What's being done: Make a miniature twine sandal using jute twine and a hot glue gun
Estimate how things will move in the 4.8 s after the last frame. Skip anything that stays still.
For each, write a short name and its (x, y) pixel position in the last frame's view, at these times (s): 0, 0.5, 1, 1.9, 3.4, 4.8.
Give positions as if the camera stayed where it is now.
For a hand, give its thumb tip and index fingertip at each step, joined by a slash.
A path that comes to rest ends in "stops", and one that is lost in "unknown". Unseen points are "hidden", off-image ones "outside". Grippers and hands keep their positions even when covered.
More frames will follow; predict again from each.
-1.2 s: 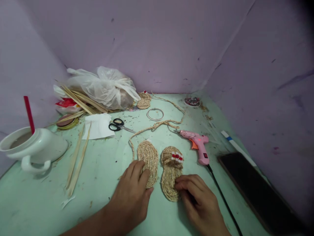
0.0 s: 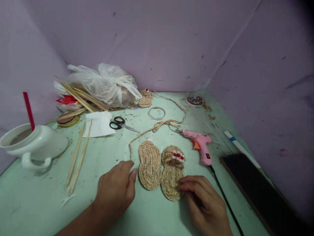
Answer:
plain coiled twine sole: (150, 165) (150, 165) (152, 170) (155, 174) (155, 171) (154, 178)
twine sandal with beaded strap: (173, 172) (172, 172) (181, 157) stops
left hand: (134, 170)/(134, 168) (152, 185)/(145, 166) (143, 188)/(145, 193) (151, 188)/(155, 166) (150, 182)/(155, 174) (151, 184)/(154, 173)
right hand: (187, 188)/(180, 191) (182, 193)/(175, 191) (197, 189)/(190, 189) (162, 190)/(158, 187) (161, 191)/(151, 177) (161, 186)/(157, 176)

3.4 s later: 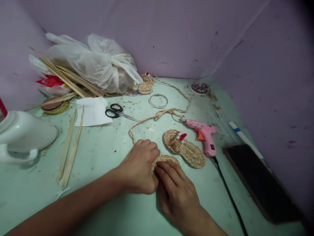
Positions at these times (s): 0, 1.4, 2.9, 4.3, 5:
plain coiled twine sole: (158, 163) (157, 170) (157, 167) (157, 168) (157, 171)
left hand: (153, 174)/(158, 166) (153, 176)/(156, 165) (153, 175)/(155, 170) (155, 175)/(157, 168) (129, 159)/(124, 169)
right hand: (164, 183)/(153, 169) (164, 177)/(161, 168) (162, 178)/(156, 175) (162, 178)/(152, 169) (184, 169)/(180, 165)

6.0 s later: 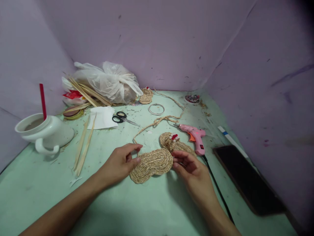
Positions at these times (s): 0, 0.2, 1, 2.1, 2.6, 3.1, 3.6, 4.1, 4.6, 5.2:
plain coiled twine sole: (152, 165) (149, 165) (147, 162) (147, 162) (147, 162) (149, 158) (149, 156) (148, 154) stops
twine sandal with beaded strap: (177, 146) (177, 146) (177, 146) (176, 146) (175, 152) (170, 154) (169, 154) (169, 154) (167, 151) (167, 151)
left hand: (140, 158)/(142, 151) (142, 161)/(144, 152) (136, 161)/(144, 152) (125, 164)/(118, 174) (131, 161)/(140, 149) (146, 179)/(148, 153) (148, 174)/(148, 150) (146, 164)/(148, 147) (135, 151)/(141, 147) (133, 150)/(140, 150)
right hand: (172, 161)/(172, 154) (172, 163)/(171, 151) (189, 153)/(191, 147) (183, 155)/(185, 146) (180, 158)/(178, 151) (175, 166)/(172, 157) (172, 168)/(170, 160) (173, 167)/(172, 158) (184, 163)/(181, 160) (174, 168)/(168, 163)

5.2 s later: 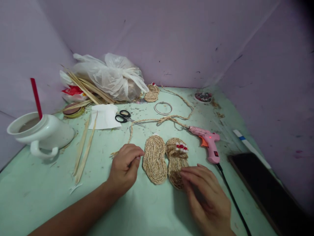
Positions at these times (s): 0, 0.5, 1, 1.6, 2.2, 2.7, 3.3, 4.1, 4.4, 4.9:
left hand: (139, 156)/(146, 156) (143, 167)/(154, 164) (144, 167)/(154, 165) (150, 175)/(152, 177) (145, 164)/(150, 164) (150, 179)/(153, 168) (149, 179)/(152, 169) (136, 159)/(144, 160) (135, 159)/(145, 160) (105, 137)/(111, 137)
right hand: (187, 180)/(180, 175) (161, 174)/(156, 161) (172, 177)/(163, 169) (163, 182)/(158, 180) (161, 183)/(158, 181) (160, 182)/(158, 181) (159, 183)/(158, 181) (197, 178)/(197, 181) (182, 184)/(179, 185) (160, 182)/(153, 181)

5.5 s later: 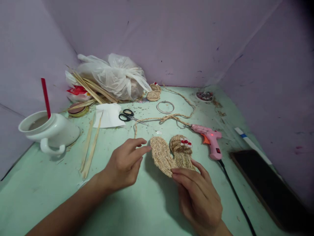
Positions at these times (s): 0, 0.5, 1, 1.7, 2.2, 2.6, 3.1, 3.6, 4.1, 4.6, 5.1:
plain coiled twine sole: (163, 157) (154, 179) (154, 184) (153, 184) (161, 161) (160, 160) (160, 157) (160, 157) (162, 157) (162, 156) (159, 156)
left hand: (140, 157)/(151, 151) (148, 175)/(156, 172) (157, 173)/(155, 173) (156, 170)/(156, 173) (146, 161)/(158, 166) (150, 179)/(159, 165) (159, 178)/(163, 166) (159, 175)/(164, 164) (162, 167)/(166, 147) (163, 163)/(170, 143) (150, 166)/(158, 157)
right hand: (182, 182)/(173, 179) (173, 176)/(170, 170) (175, 173)/(166, 165) (181, 172)/(173, 162) (223, 168)/(218, 160) (195, 176)/(194, 163) (181, 182)/(179, 173) (181, 181)/(179, 174) (180, 178)/(179, 174) unknown

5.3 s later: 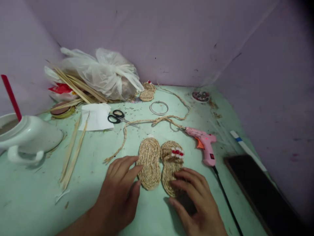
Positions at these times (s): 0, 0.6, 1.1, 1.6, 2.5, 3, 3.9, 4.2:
left hand: (134, 182)/(143, 170) (143, 181)/(148, 173) (111, 178)/(117, 172) (118, 180)/(127, 179) (125, 181)/(134, 180) (132, 190)/(143, 188) (111, 169)/(112, 178) (101, 167)/(100, 177)
right hand: (174, 196)/(173, 185) (185, 190)/(175, 185) (196, 189)/(188, 187) (197, 190)/(189, 189) (205, 190)/(198, 190) (196, 201)/(186, 203) (189, 200)/(180, 201) (188, 196)/(179, 198)

